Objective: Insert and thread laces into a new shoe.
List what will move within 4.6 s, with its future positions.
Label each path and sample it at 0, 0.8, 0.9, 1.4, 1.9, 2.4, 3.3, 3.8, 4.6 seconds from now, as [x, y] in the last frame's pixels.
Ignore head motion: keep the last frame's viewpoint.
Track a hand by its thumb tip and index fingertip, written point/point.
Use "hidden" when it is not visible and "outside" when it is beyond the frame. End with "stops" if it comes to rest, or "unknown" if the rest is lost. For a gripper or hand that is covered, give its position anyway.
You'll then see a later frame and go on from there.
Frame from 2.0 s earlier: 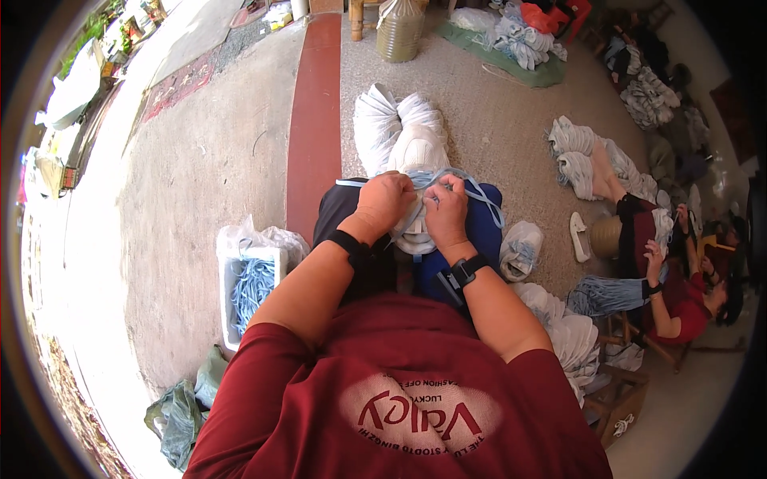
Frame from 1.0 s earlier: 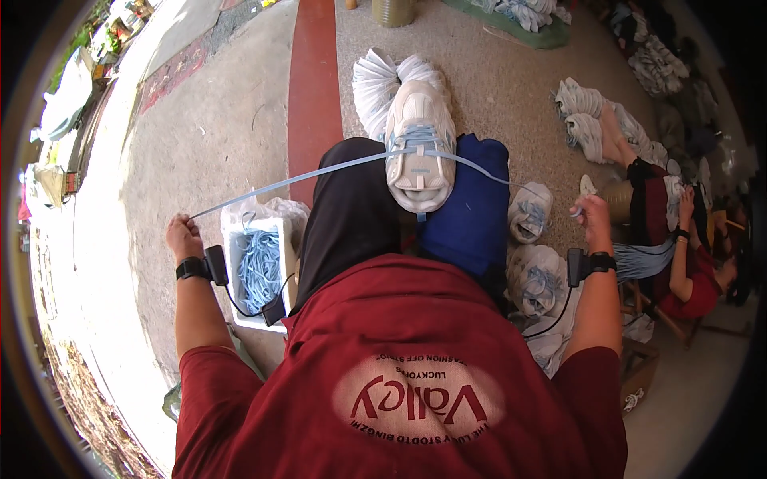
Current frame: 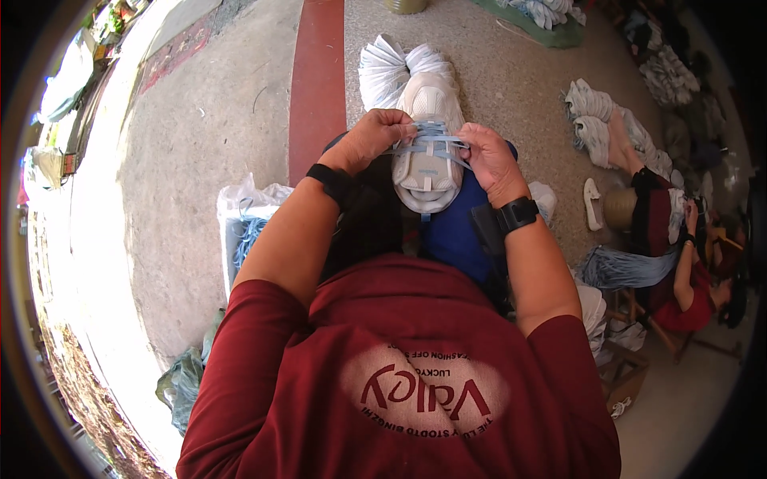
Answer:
light blue shoelace: [430, 138] [428, 136] [428, 135] [429, 138] [429, 135] [429, 137] [441, 124] [450, 135] [432, 129]
left hand: [415, 127]/[413, 134] [400, 120]/[396, 124] [406, 122]/[406, 129] [405, 132]/[396, 134] [380, 151]/[374, 152] [370, 151]/[358, 147] [418, 138]/[420, 120] [425, 141]/[423, 135] [408, 134]/[406, 126]
right hand: [461, 131]/[462, 134] [446, 143]/[449, 157] [447, 140]/[449, 153] [461, 140]/[468, 143] [510, 173]/[512, 165] [447, 162]/[454, 147] [467, 142]/[462, 134] [464, 152]/[465, 140] [445, 143]/[455, 141]

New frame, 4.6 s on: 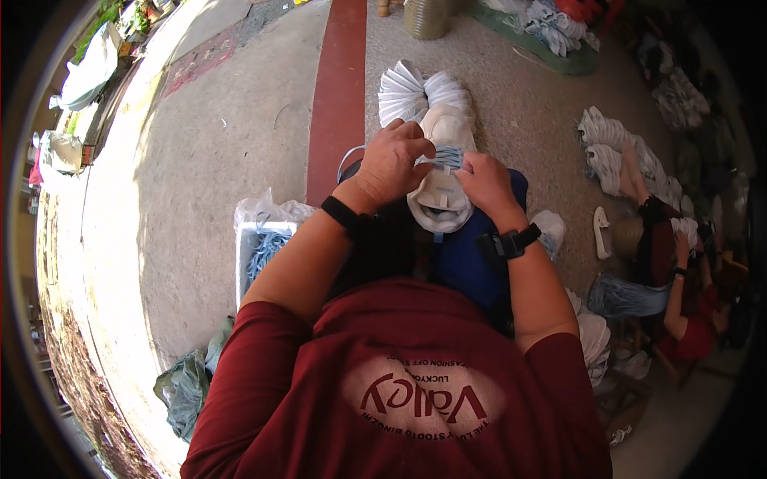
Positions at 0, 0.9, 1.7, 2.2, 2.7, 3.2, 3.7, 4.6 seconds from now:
right hand: [458, 172]/[468, 170] [467, 168]/[466, 165] [468, 170]/[466, 169] [459, 173]/[464, 167] [455, 170]/[460, 166] [479, 172]/[481, 174] [464, 164]/[465, 167] [466, 165]/[468, 164]

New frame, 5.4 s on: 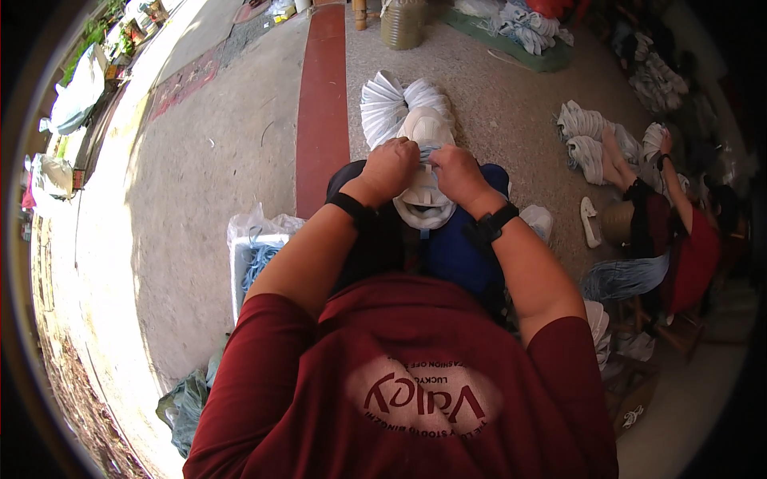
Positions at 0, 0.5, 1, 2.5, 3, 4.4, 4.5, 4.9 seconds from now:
left hand: [411, 157]/[411, 156] [415, 163]/[411, 160] [416, 160]/[411, 160] [358, 188]/[354, 187] [246, 231]/[246, 232] [262, 295]/[261, 298] [262, 296]/[261, 299] [268, 270]/[269, 274]
right hand: [437, 165]/[433, 164] [444, 163]/[444, 159] [440, 165]/[438, 157] [458, 182]/[467, 185] [570, 195]/[571, 196] [572, 239]/[571, 238] [594, 262]/[593, 263] [579, 289]/[582, 295]

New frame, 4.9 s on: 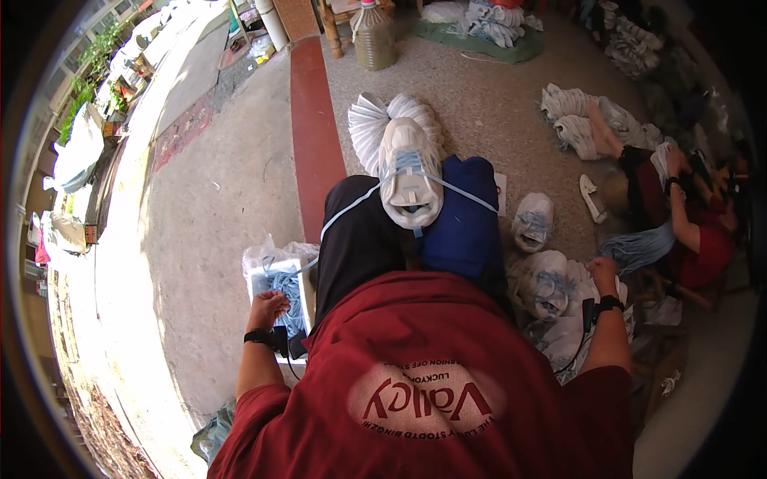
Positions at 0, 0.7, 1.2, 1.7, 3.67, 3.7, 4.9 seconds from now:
light blue shoelace: [409, 165] [407, 165] [406, 165] [410, 163] [428, 166] [427, 166] [408, 167]
left hand: [283, 294]/[284, 297] [388, 178]/[386, 180] [388, 177]/[386, 179] [388, 168]/[389, 173] [421, 186]/[418, 186] [419, 185]/[417, 186] [388, 181]/[382, 183]
right hand: [588, 264]/[592, 269] [431, 168]/[440, 171] [423, 166]/[429, 167] [431, 176]/[435, 175] [463, 183]/[461, 185] [463, 182]/[461, 184] [431, 172]/[431, 173]

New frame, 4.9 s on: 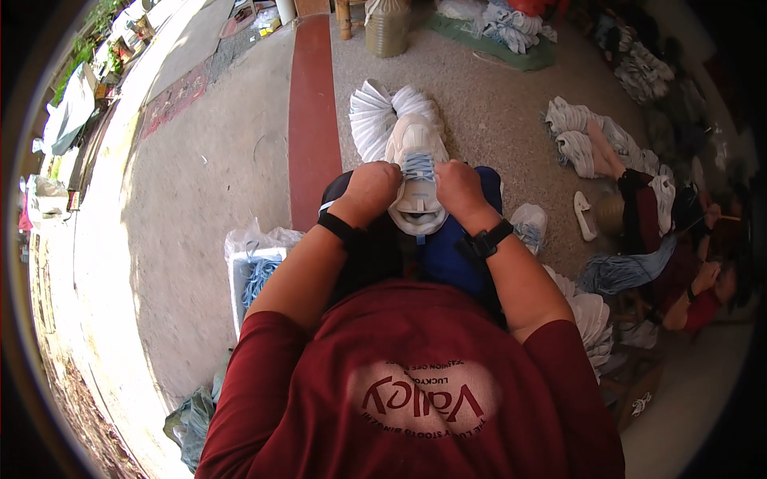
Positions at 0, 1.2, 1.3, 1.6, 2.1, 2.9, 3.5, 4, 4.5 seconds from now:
left hand: [394, 179]/[388, 181] [399, 173]/[384, 180] [396, 177]/[381, 182] [344, 181]/[342, 186] [307, 205]/[304, 206] [238, 253]/[236, 257] [400, 194]/[398, 196] [396, 181]/[393, 184] [401, 171]/[400, 176]
right hand: [441, 177]/[440, 177] [450, 182]/[456, 180] [452, 185]/[457, 183] [519, 191]/[520, 192] [518, 203]/[522, 203] [606, 239]/[608, 241] [444, 182]/[448, 186] [433, 175]/[441, 176] [444, 184]/[446, 178]

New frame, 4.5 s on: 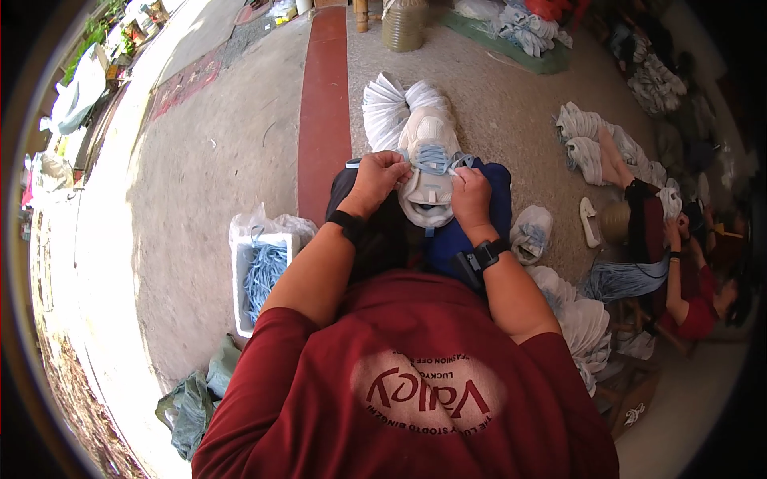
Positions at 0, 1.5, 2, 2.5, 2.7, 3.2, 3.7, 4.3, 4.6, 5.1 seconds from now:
left hand: [410, 162]/[409, 168] [403, 170]/[398, 168] [411, 167]/[410, 168] [435, 180]/[432, 180] [356, 192]/[351, 195] [337, 187]/[334, 189] [420, 155]/[410, 162] [395, 160]/[395, 166] [360, 181]/[359, 185] [280, 209]/[281, 211]
right hand: [452, 177]/[455, 172] [415, 177]/[416, 177] [504, 176]/[499, 187] [508, 183]/[505, 198] [577, 211]/[573, 221] [484, 185]/[486, 174] [450, 162]/[449, 166] [465, 183]/[469, 177] [497, 189]/[500, 197] [567, 204]/[568, 207]

